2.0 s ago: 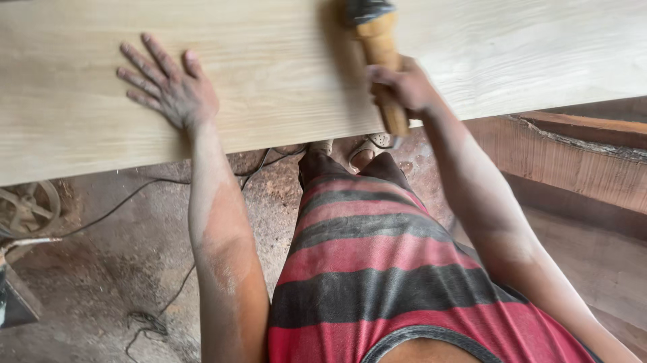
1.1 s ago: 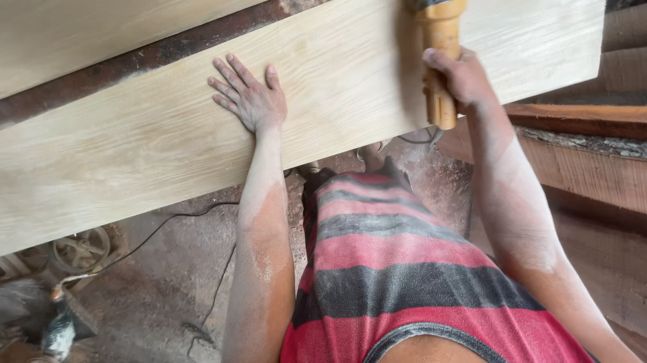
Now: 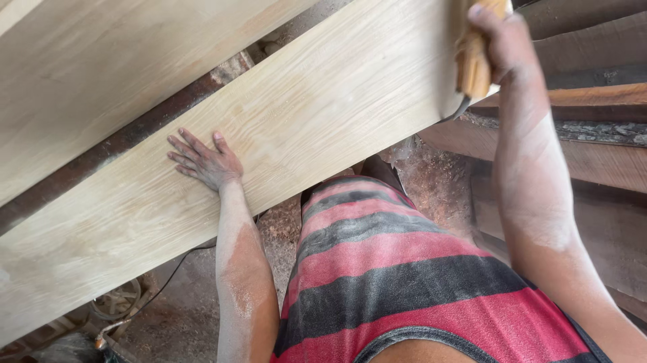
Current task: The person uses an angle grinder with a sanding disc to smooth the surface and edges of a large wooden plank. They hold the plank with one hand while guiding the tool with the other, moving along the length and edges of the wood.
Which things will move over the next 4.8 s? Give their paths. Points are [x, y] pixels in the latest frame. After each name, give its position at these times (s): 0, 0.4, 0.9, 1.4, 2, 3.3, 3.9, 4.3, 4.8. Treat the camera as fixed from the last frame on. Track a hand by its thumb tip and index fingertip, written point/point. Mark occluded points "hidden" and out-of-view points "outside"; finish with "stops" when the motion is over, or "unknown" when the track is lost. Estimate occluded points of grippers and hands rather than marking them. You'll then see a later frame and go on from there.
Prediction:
yellow angle grinder: [483, 16] [480, 11] [482, 42] [469, 81] [482, 111] [450, 140] [437, 143] [510, 118] [452, 155]
left hand: [215, 132]/[178, 130] [214, 133]/[178, 131] [213, 129]/[174, 127] [213, 132]/[175, 130] [211, 129]/[174, 126] [263, 85]/[227, 74] [208, 129]/[172, 126] [214, 131]/[177, 129] [215, 131]/[179, 128]
right hand: [473, 17]/[471, 19] [474, 7]/[470, 9] [472, 48]/[465, 55] [458, 87]/[453, 92] [468, 123]/[465, 120] [438, 157]/[442, 146] [425, 163]/[431, 149] [495, 128]/[493, 125] [441, 176]/[446, 159]

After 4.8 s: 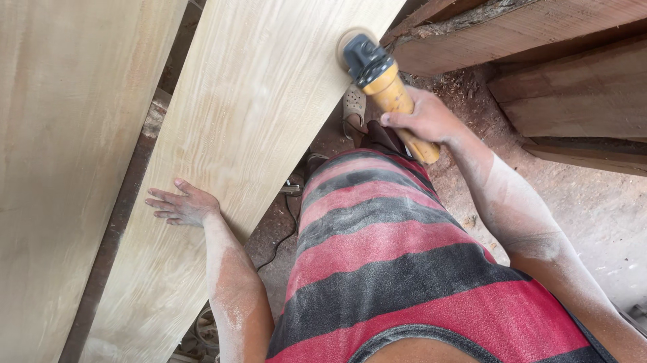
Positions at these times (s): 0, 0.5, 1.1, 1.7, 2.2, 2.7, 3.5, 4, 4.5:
yellow angle grinder: [388, 93] [407, 38] outside [320, 60] outside outside [285, 108] [323, 91] [299, 181]
left hand: [176, 178]/[148, 190] [176, 178]/[149, 190] [178, 178]/[150, 190] [178, 178]/[151, 191] [179, 179]/[152, 192] [180, 179]/[152, 191] [181, 180]/[154, 191] [180, 176]/[153, 185] [189, 250]/[169, 258]
right hand: [384, 121]/[388, 99] [397, 60]/[402, 51] [394, 1]/outside [325, 90]/[330, 71] outside outside [291, 134]/[298, 115] [323, 110]/[328, 104] [305, 200]/[308, 187]

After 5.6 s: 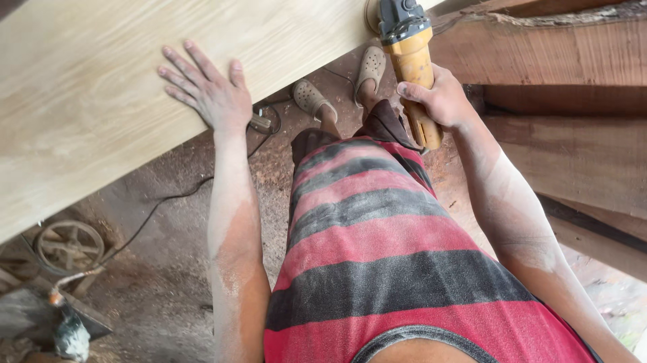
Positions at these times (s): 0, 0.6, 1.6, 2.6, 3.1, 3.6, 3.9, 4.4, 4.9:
yellow angle grinder: [411, 64] [501, 30] outside outside outside outside [543, 14] outside outside
left hand: [230, 59]/[183, 46] [330, 43]/outside [317, 49]/outside [313, 38]/outside [317, 24]/outside [355, 31]/outside [397, 19]/outside [405, 18]/outside [417, 12]/outside
right hand: [400, 88]/[405, 77] [485, 48]/[485, 43] outside outside outside outside [534, 36]/[531, 19] [551, 15]/[551, 2] [575, 1]/outside

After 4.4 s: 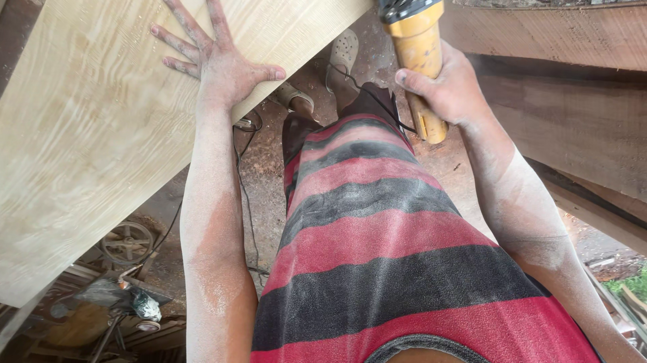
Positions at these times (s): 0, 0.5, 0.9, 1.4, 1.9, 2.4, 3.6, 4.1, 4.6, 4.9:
yellow angle grinder: [419, 48] [452, 23] [485, 24] [492, 13] [330, 72] outside [186, 94] [202, 58] [116, 126] [144, 59]
left hand: [280, 75]/outside [283, 75]/outside [338, 62]/[316, 13] [328, 61]/[335, 25] [114, 95]/[75, 102] [105, 83]/[65, 88] unknown
right hand: [400, 77]/[409, 51] [433, 48]/[441, 33] [469, 40]/[470, 37] [472, 31]/[473, 14] [337, 107]/[344, 68] outside [193, 119]/[201, 101] [197, 79]/[216, 70] [130, 148]/[137, 133] [144, 80]/[168, 72]

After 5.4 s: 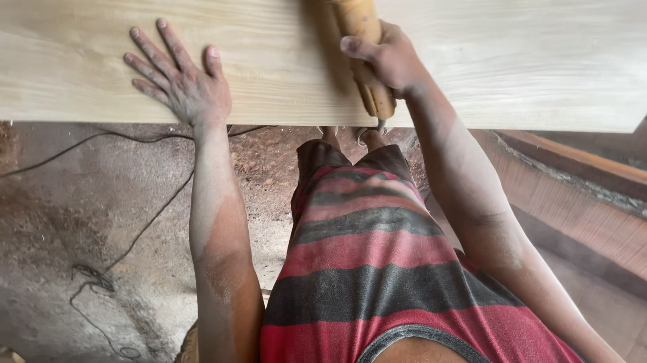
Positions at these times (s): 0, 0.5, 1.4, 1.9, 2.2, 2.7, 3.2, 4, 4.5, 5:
yellow angle grinder: [358, 22] [508, 53] [395, 105] [417, 121] [427, 125] [351, 130] [393, 101] [476, 127] [453, 156] [440, 155]
left hand: [208, 48]/[160, 26] [286, 159]/[294, 155] outside outside outside outside/[322, 360] [280, 125]/[246, 79] [273, 110]/[244, 74] [294, 116]/[284, 76] [339, 121]/[341, 72]
right hand: [354, 45]/[358, 43] [495, 61]/[484, 66] [384, 126]/[385, 112] [407, 141]/[407, 134] [419, 141]/[417, 135] [352, 159]/[354, 138] [381, 122]/[382, 114] [465, 136]/[458, 132] [439, 171]/[440, 160] [434, 177]/[435, 159]

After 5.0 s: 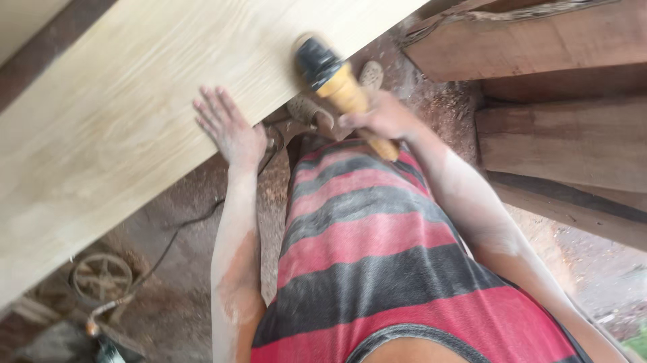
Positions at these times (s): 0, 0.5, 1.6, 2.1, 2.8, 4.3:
yellow angle grinder: [345, 94] [458, 12] [474, 5] outside outside [512, 103]
left hand: [259, 122]/[216, 87] [523, 318]/[551, 296] [622, 297]/[644, 281] [591, 288]/[629, 283] [552, 108]/[589, 67] [194, 150]/[192, 104]
right hand: [349, 119]/[350, 98] [443, 36]/[441, 32] [471, 31]/[466, 20] outside outside [520, 101]/[490, 104]

